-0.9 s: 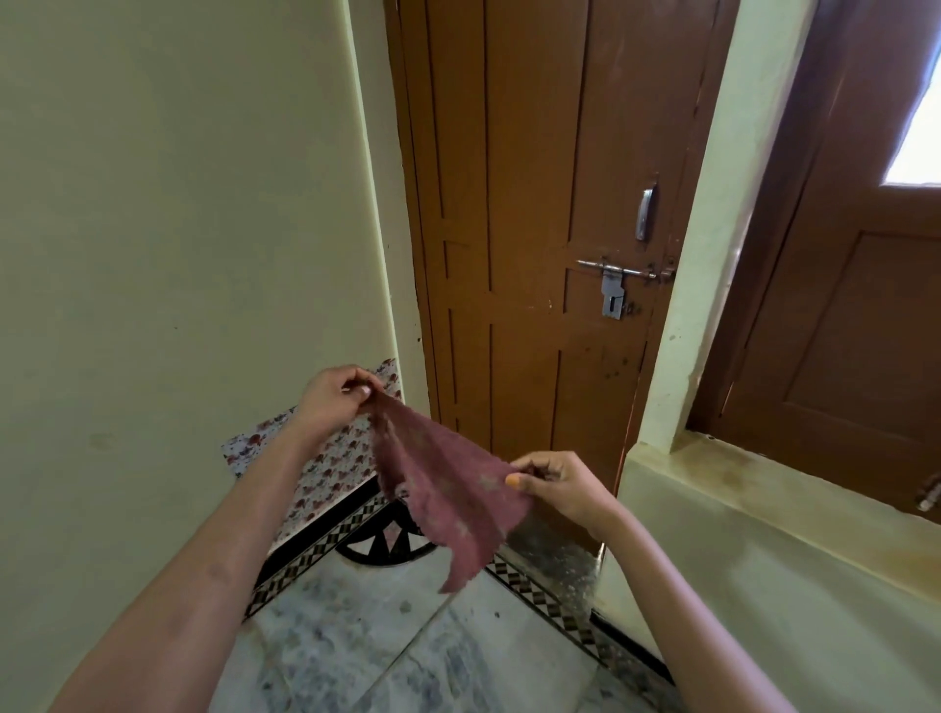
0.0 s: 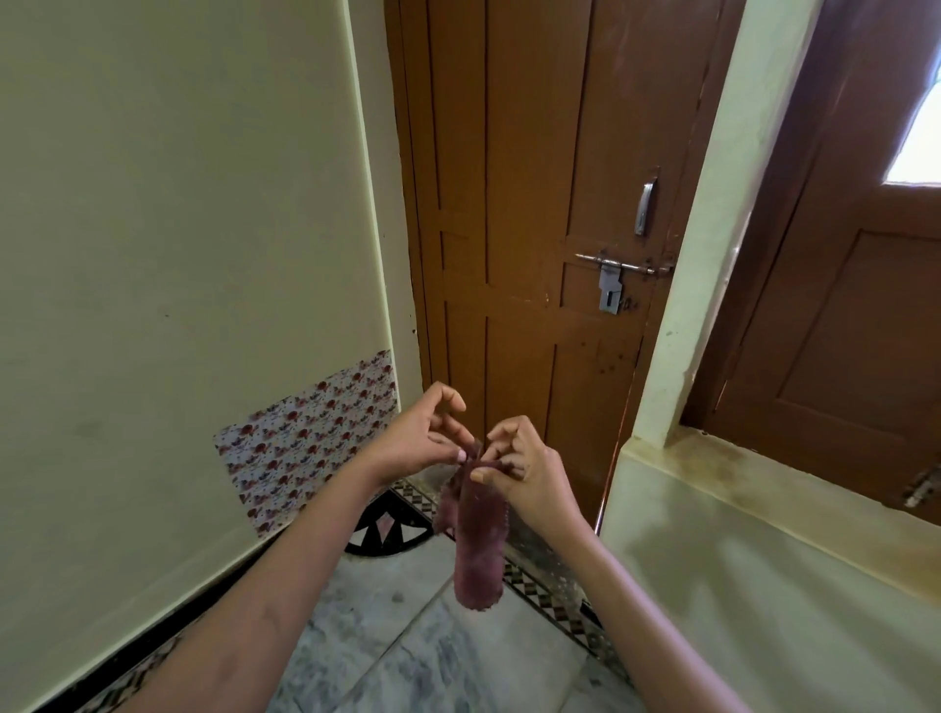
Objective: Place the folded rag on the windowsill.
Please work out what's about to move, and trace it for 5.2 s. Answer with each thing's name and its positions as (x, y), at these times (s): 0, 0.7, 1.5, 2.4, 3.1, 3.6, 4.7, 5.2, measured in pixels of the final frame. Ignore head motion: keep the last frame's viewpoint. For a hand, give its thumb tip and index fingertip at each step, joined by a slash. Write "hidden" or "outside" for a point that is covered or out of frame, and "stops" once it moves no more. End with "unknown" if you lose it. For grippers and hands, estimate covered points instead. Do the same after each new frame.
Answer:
maroon rag: (478, 531) (473, 549) (502, 514) (493, 492) (471, 502) (482, 499) (475, 514) (489, 522)
left hand: (462, 454)/(464, 413) (463, 465)/(456, 440) (461, 468)/(460, 459) (462, 446)/(446, 455) (441, 431)/(445, 437) (496, 429)/(485, 437) (439, 437)/(442, 424) (490, 476)/(502, 476)
right hand: (475, 474)/(488, 441) (479, 466)/(489, 466) (527, 430)/(533, 437) (522, 411)/(531, 425) (502, 424)/(500, 430) (519, 417)/(513, 418) (523, 498)/(513, 497) (537, 430)/(514, 475)

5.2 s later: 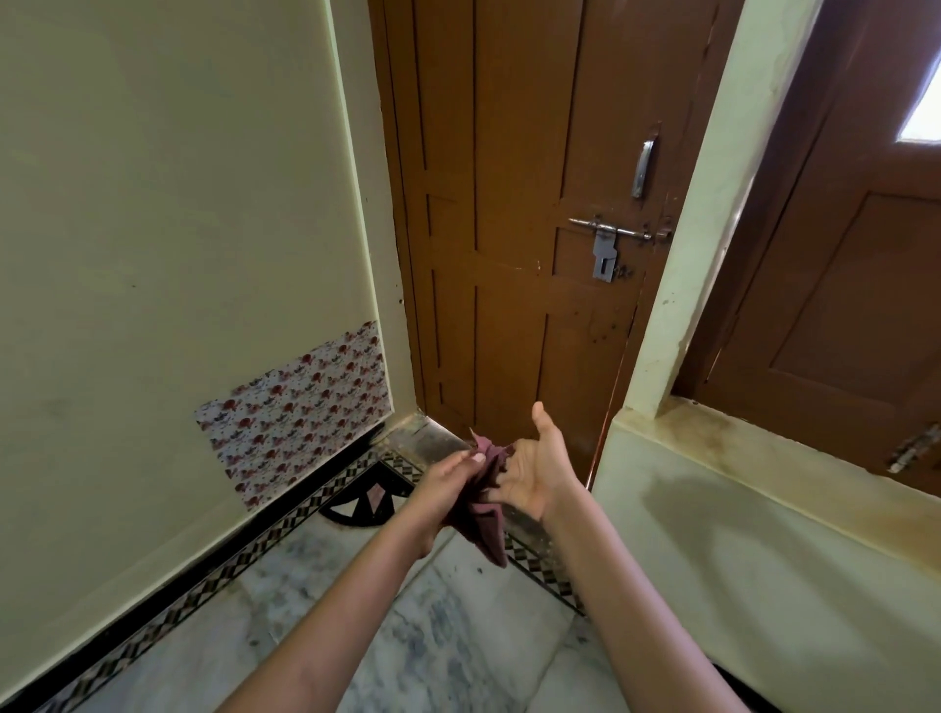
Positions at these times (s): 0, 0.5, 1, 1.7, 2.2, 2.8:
maroon rag: (482, 500) (479, 513) (463, 504) (511, 517) (700, 467) (749, 414)
left hand: (483, 453)/(495, 452) (472, 494)/(478, 480) (439, 452)/(448, 466) (488, 491)/(487, 477) (671, 448)/(671, 426) (722, 398)/(730, 379)
right hand: (532, 405)/(507, 451) (546, 408)/(522, 417) (499, 482)/(493, 484) (547, 514)/(549, 498) (743, 469)/(745, 453) (783, 420)/(779, 406)

